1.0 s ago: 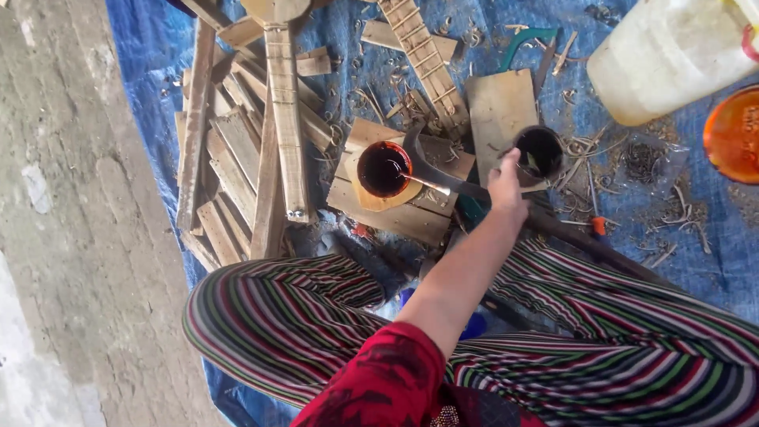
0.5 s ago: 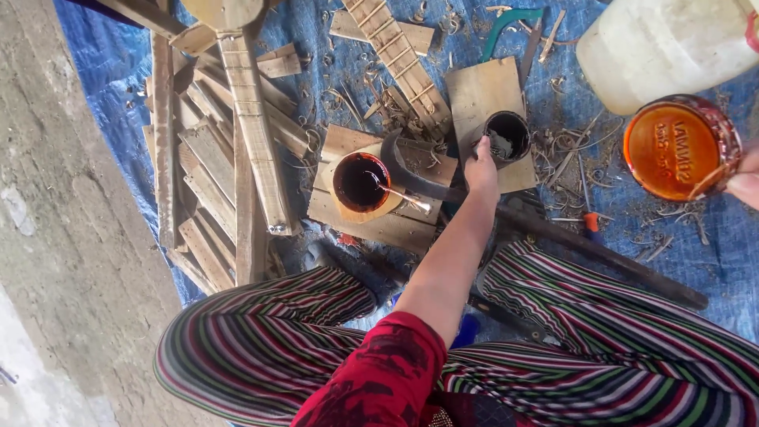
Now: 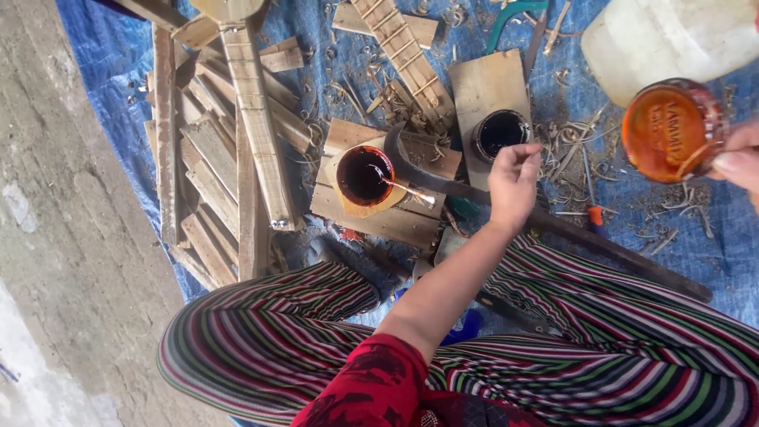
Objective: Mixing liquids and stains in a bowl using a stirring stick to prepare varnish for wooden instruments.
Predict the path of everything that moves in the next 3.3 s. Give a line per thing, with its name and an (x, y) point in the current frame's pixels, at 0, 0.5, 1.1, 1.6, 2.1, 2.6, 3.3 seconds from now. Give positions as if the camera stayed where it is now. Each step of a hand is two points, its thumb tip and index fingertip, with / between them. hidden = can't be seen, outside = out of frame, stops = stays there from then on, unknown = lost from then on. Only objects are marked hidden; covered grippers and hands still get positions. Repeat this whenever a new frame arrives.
orange stained jar lid: (672, 132) (634, 141) (646, 92) (503, 132) (497, 128) stops
left hand: (534, 155)/(536, 149) (632, 178)/(621, 167) (536, 234)/(529, 237) (337, 317)/(315, 285) (335, 325)/(327, 281) (335, 348)/(329, 289) (335, 340)/(333, 294)
right hand: (714, 160)/(713, 164) (665, 172)/(662, 155) (670, 105)/(672, 102) (504, 149)/(504, 157) (501, 149)/(499, 155) (484, 167)/(488, 137) (471, 161)/(480, 112)

